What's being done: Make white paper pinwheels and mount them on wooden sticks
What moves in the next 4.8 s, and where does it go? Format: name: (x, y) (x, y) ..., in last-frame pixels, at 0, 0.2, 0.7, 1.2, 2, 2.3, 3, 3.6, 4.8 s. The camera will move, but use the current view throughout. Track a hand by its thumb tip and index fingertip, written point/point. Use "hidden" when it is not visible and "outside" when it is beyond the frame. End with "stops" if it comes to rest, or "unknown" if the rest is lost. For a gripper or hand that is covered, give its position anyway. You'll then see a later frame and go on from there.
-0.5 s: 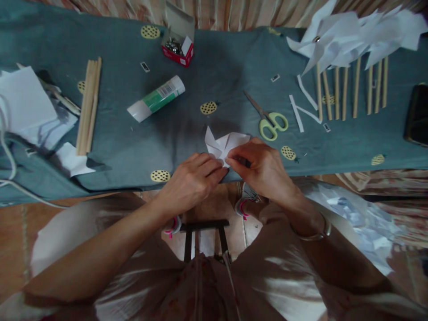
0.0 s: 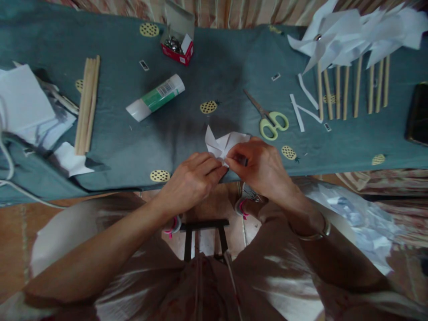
left hand: (223, 175)/(224, 172) (223, 175)/(225, 172) (223, 176)/(225, 173) (223, 176)/(224, 173) (222, 175)/(220, 174) (223, 174)/(218, 174) (216, 163)/(214, 163) (226, 175)/(222, 165) (224, 173)/(222, 170)
right hand: (232, 158)/(231, 165) (231, 158)/(230, 164) (233, 158)/(230, 163) (229, 158)/(225, 164) (228, 168)/(220, 160) (225, 167)/(218, 163) (254, 141)/(245, 133) (246, 152)/(242, 145) (237, 157)/(233, 160)

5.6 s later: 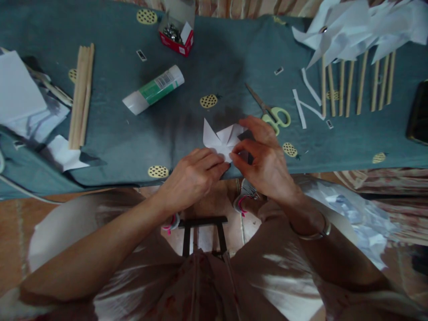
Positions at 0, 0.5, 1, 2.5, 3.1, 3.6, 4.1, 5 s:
white paper pinwheel: (224, 145) (223, 146) (222, 145) (218, 146) (221, 141) (220, 129) (218, 116) (231, 120)
left hand: (225, 173)/(227, 169) (225, 173)/(227, 171) (225, 173)/(226, 171) (196, 142)/(198, 131) (211, 141)/(191, 124) (227, 133)/(213, 113) (228, 122)/(221, 107) (234, 124)/(223, 105)
right hand: (235, 152)/(229, 155) (235, 152)/(228, 155) (234, 153)/(226, 153) (229, 163)/(221, 155) (234, 152)/(222, 150) (228, 148)/(216, 135) (219, 153)/(218, 117) (244, 122)/(244, 109)

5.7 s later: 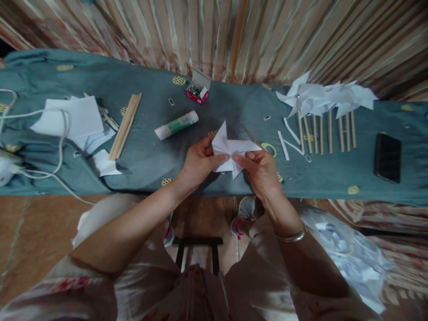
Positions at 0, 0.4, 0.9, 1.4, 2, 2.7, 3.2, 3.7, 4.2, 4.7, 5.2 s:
right hand: (232, 156)/(250, 163) (229, 157)/(238, 146) (229, 158)/(237, 150) (229, 155)/(238, 154) (229, 157)/(236, 156) (234, 154)/(238, 151) (228, 153)/(233, 146) (226, 157)/(232, 147) (221, 159)/(224, 146) (225, 158)/(227, 148) (224, 157)/(228, 148)

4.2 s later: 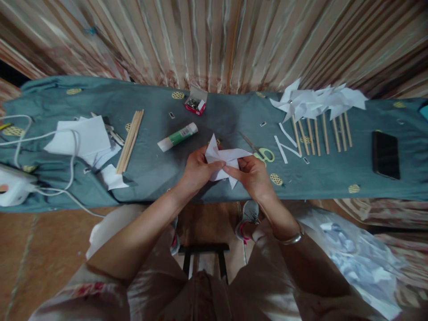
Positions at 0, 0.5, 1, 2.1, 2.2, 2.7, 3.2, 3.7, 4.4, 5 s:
white paper pinwheel: (225, 161) (226, 161) (225, 161) (204, 147) (201, 145) (191, 139) (189, 137) stops
left hand: (228, 164)/(223, 153) (232, 163)/(227, 158) (229, 164)/(225, 157) (206, 150)/(203, 143) (203, 148)/(199, 141) (192, 141)/(189, 135) stops
right hand: (222, 168)/(224, 155) (225, 166)/(227, 157) (224, 165)/(228, 156) (229, 140)/(231, 141) (224, 136)/(227, 138) (198, 102)/(194, 104) (192, 106)/(193, 111) (192, 104)/(193, 107) (187, 104)/(192, 105) (192, 104)/(191, 106)

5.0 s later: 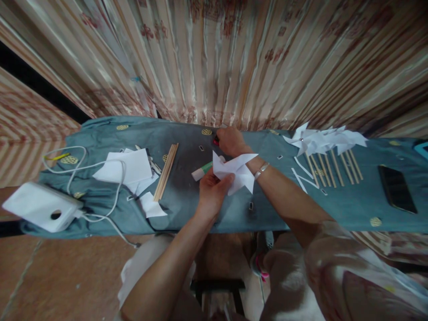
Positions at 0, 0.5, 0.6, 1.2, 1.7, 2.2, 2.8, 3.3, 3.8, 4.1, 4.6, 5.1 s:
right hand: (222, 139)/(219, 139) (224, 138)/(220, 137) (224, 138)/(220, 136) (225, 135)/(220, 134) (225, 136)/(220, 134) (220, 140)/(219, 140) (220, 139)/(219, 140) (220, 138)/(219, 139) (218, 138)/(219, 140) (225, 135)/(223, 135) (235, 134)/(232, 139) (230, 134)/(227, 134)

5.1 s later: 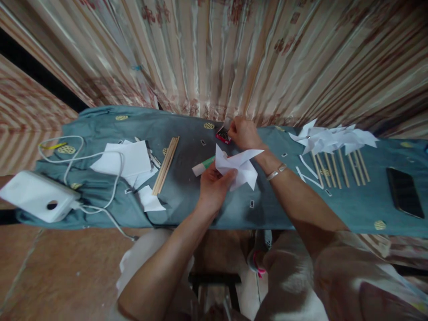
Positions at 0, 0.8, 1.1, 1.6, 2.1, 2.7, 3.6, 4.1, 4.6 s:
white paper pinwheel: (237, 168) (237, 168) (237, 168) (236, 169) (236, 168) (234, 164) (241, 165) (246, 166) (246, 167)
small metal thumbtack: hidden hidden hidden hidden hidden (255, 152) (259, 186) (261, 185) (256, 187)
left hand: (241, 170)/(235, 165) (239, 172)/(234, 164) (238, 171)/(233, 164) (239, 172)/(233, 165) (239, 172)/(233, 164) (236, 168)/(231, 164) (242, 167)/(241, 162) (246, 167)/(246, 162) (246, 170)/(246, 163)
right hand: (234, 128)/(230, 129) (226, 132)/(224, 135) (225, 132)/(223, 133) (224, 130)/(222, 131) (227, 128)/(225, 127) (249, 145)/(251, 141) (262, 188)/(254, 187) (264, 187)/(257, 185) (259, 189)/(254, 192)

